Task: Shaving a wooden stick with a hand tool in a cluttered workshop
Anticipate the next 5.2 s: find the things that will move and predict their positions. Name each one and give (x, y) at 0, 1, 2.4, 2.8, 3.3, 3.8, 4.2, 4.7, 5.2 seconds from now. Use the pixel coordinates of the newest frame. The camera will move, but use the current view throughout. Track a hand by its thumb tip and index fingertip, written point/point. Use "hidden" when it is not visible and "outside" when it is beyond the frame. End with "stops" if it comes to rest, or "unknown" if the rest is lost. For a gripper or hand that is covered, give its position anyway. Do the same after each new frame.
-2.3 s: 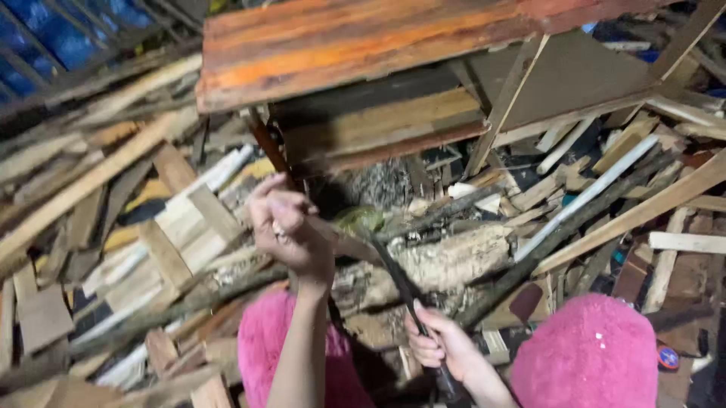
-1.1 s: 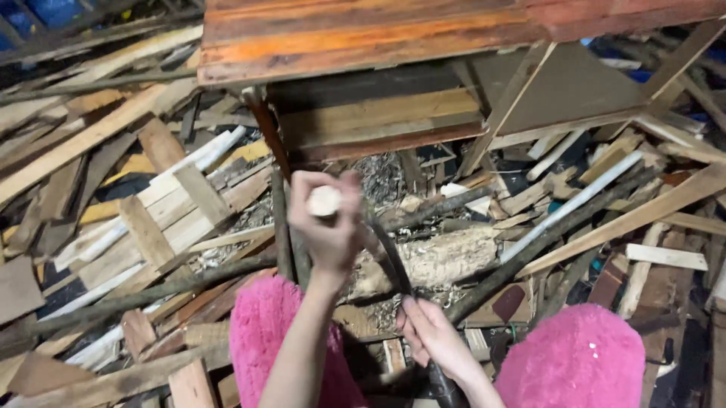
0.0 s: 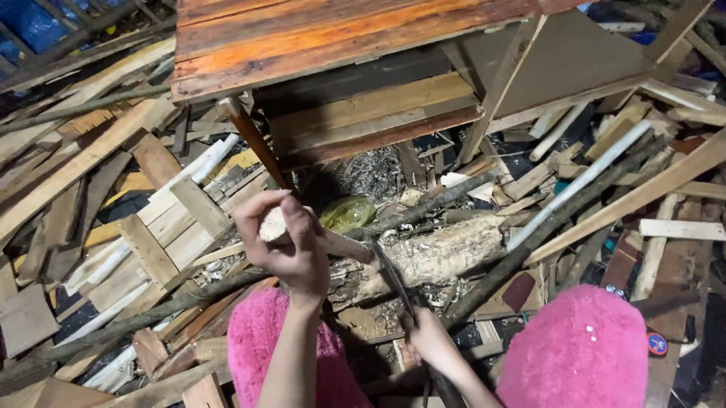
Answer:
wooden stick: (335, 244) (334, 238) (331, 257) (308, 275) (320, 254) (338, 239) (368, 249) (343, 264) (333, 253)
curved black billhook knife: (411, 312) (387, 307) (457, 287) (451, 304) (439, 312) (471, 318) (418, 287) (404, 304) (398, 303)
left hand: (292, 201)/(284, 197) (289, 202)/(287, 205) (265, 217)/(264, 179) (242, 240)/(274, 192) (293, 223)/(281, 210) (305, 197)/(315, 199) (345, 203)/(352, 200) (336, 225)/(345, 222) (311, 233)/(312, 235)
right hand: (405, 320)/(401, 323) (387, 323)/(386, 351) (481, 302)/(453, 349) (469, 357)/(452, 383) (443, 320)/(423, 338) (481, 321)/(459, 343) (431, 287)/(434, 321) (409, 292)/(411, 323) (406, 306)/(408, 340)

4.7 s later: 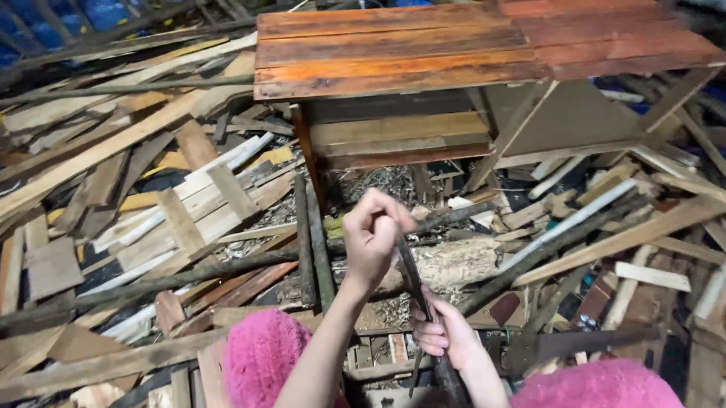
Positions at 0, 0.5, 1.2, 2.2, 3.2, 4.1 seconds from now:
wooden stick: (392, 254) (381, 245) (404, 237) (392, 237) (408, 247) (404, 241)
curved black billhook knife: (422, 300) (420, 298) (428, 306) (407, 308) (414, 314) (424, 310)
left hand: (388, 221)/(399, 219) (363, 225)/(367, 227) (394, 239)/(376, 234) (353, 222)/(352, 221) (388, 256)/(381, 265) (378, 253)/(371, 262)
right hand: (428, 290)/(428, 317) (426, 301)/(427, 331) (437, 308)/(437, 335) (419, 317)/(422, 344) (427, 319)/(431, 348) (431, 308)/(426, 327)

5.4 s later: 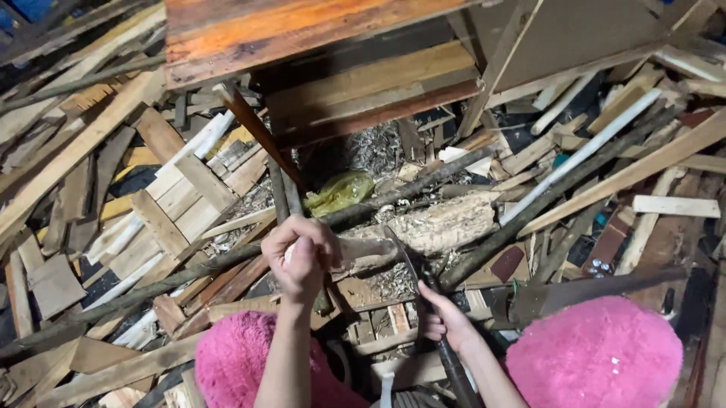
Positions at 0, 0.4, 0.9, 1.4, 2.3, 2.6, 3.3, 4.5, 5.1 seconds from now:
wooden stick: (349, 253) (348, 245) (350, 247) (363, 235) (348, 230) (345, 238) (346, 244) (340, 238) (331, 240)
curved black billhook knife: (422, 297) (424, 286) (409, 291) (409, 291) (414, 281) (417, 284) (405, 296) (414, 291) (418, 287)
left hand: (314, 232)/(324, 249) (326, 228)/(332, 229) (325, 233)/(335, 232) (342, 212)/(347, 209) (315, 193)/(315, 180) (316, 216)/(315, 212) (320, 231)/(316, 229) (307, 222)/(302, 227) (297, 220)/(297, 221)
right hand: (423, 286)/(428, 306) (434, 285)/(432, 313) (418, 287)/(424, 319) (419, 294)/(422, 323) (407, 283)/(408, 294) (411, 293)/(410, 317) (400, 313)/(404, 340) (408, 304)/(406, 295) (410, 283)/(415, 302)

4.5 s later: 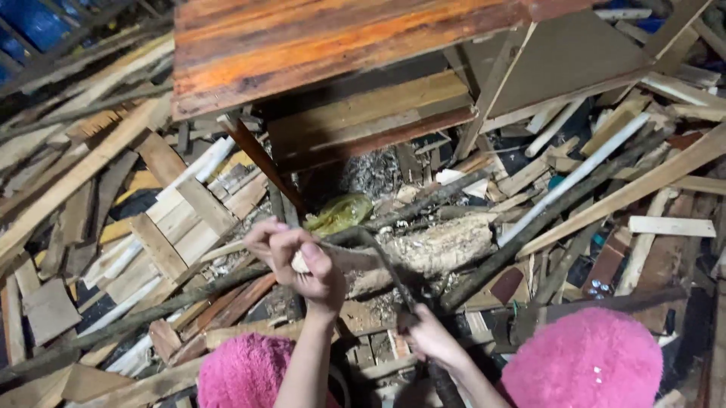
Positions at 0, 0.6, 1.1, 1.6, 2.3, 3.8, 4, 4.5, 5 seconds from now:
wooden stick: (346, 260) (338, 261) (327, 286) (342, 297) (336, 306) (347, 292) (350, 298) stops
curved black billhook knife: (414, 312) (418, 308) (438, 306) (436, 309) (435, 320) (424, 313) (427, 320) (420, 320) (435, 318)
left hand: (315, 245)/(310, 249) (305, 242)/(305, 243) (279, 295)/(291, 286) (296, 329)/(314, 325) (273, 348)/(284, 335) (287, 345)/(309, 325) (296, 345)/(317, 337) (298, 357)/(319, 349) (302, 363)/(327, 356)
right hand: (408, 325)/(406, 316) (411, 304)/(415, 323) (433, 299)/(430, 308) (432, 302)/(430, 313) (429, 314)/(429, 325) (420, 317)/(422, 331) (423, 315)/(426, 330) (418, 318)/(420, 335) (430, 310)/(432, 326)

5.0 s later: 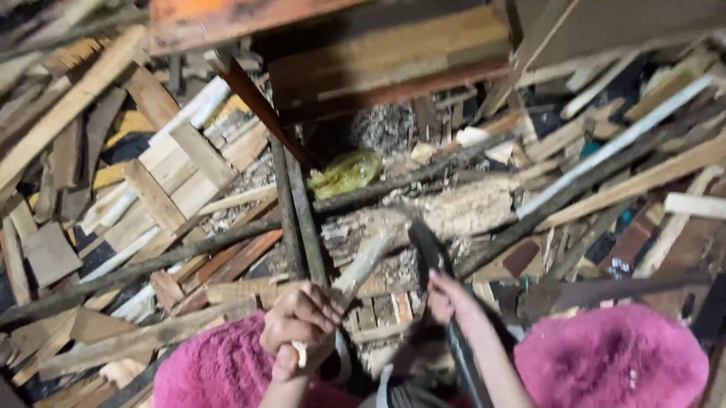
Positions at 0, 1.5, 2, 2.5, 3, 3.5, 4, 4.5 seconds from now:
wooden stick: (351, 280) (332, 265) (343, 270) (339, 271) (343, 269) (338, 275) (325, 278) (321, 275)
curved black billhook knife: (441, 283) (442, 276) (436, 282) (443, 271) (440, 277) (436, 280) (428, 270) (427, 269)
left hand: (292, 353)/(323, 342) (236, 295)/(264, 301) (270, 296)/(288, 315) (253, 322)/(273, 338) (268, 298)/(291, 319) (273, 310)/(292, 328) (264, 304)/(286, 323) (267, 301)/(287, 323)
right hand: (437, 275)/(438, 291) (442, 271)/(438, 284) (435, 275)/(434, 287) (437, 267)/(440, 278) (431, 268)/(434, 278) (429, 275)/(428, 289) (424, 266)/(425, 276) (425, 268)/(422, 281)

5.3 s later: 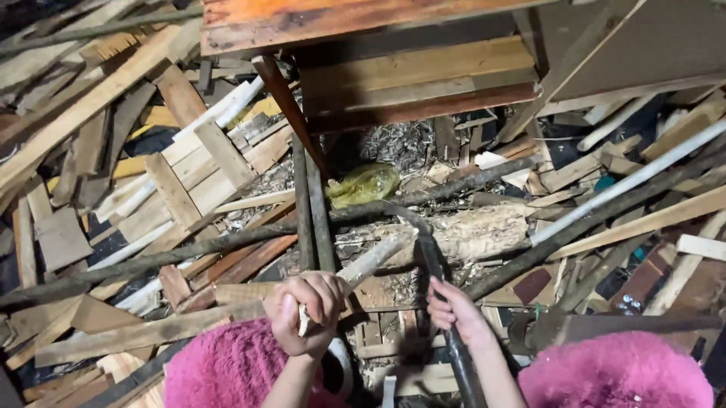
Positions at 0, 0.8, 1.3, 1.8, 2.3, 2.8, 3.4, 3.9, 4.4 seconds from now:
wooden stick: (355, 272) (356, 268) (357, 266) (369, 260) (408, 220) (413, 212) (416, 208) (410, 215) (408, 211)
curved black billhook knife: (439, 283) (434, 282) (438, 284) (463, 289) (439, 263) (436, 249) (440, 246) (429, 252) (434, 255)
left hand: (297, 299)/(315, 320) (290, 292)/(311, 308) (303, 287)/(326, 308) (307, 267)/(327, 284) (389, 181)/(402, 209) (408, 148)/(428, 171) (406, 148)/(423, 172) (400, 152)/(417, 176) (383, 166)/(400, 189)
right hand: (438, 282)/(437, 295) (430, 276)/(434, 297) (433, 281)/(433, 295) (455, 292)/(446, 295) (435, 273)/(433, 248) (434, 263)/(428, 259) (434, 258)/(429, 244) (431, 270)/(425, 261) (431, 262)/(428, 255)

